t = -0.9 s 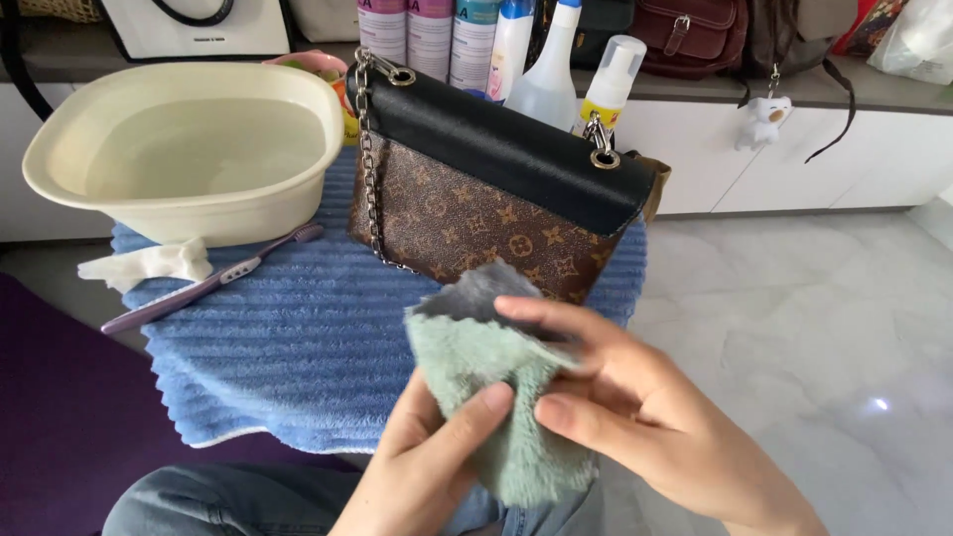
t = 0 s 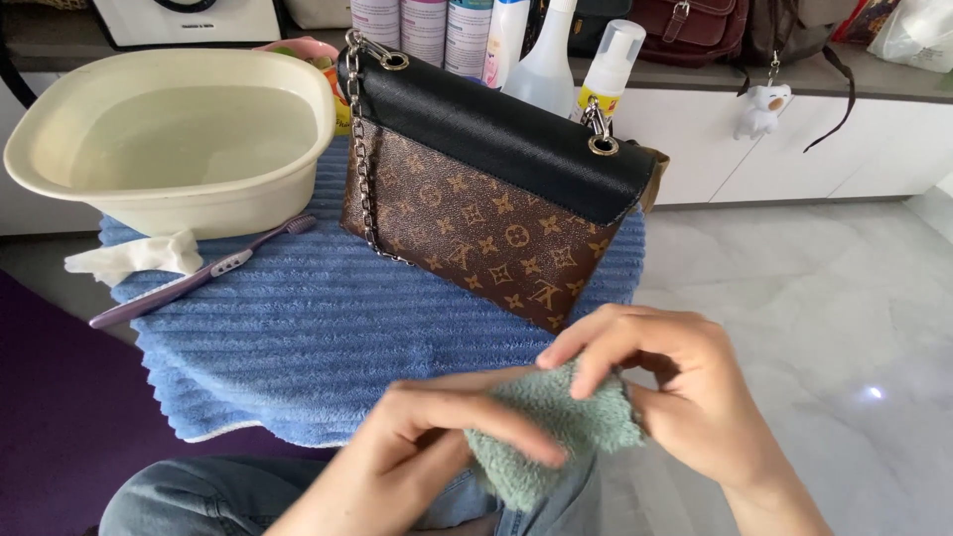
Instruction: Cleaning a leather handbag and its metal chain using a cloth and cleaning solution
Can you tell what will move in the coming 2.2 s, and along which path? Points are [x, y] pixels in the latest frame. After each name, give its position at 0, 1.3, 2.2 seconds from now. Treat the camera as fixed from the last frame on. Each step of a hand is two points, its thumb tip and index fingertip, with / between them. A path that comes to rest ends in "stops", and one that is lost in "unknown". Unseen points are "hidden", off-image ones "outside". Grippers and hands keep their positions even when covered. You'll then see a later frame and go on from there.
green cleaning cloth: [551, 424] hidden [624, 170]
black and brown leather handbag with chain: [488, 194] [488, 194] [356, 235]
left hand: [503, 417]/[558, 448] [536, 339]/[466, 223] [248, 291]/[230, 295]
right hand: [586, 374]/[584, 403] [619, 184]/[576, 157] [499, 335]/[507, 340]

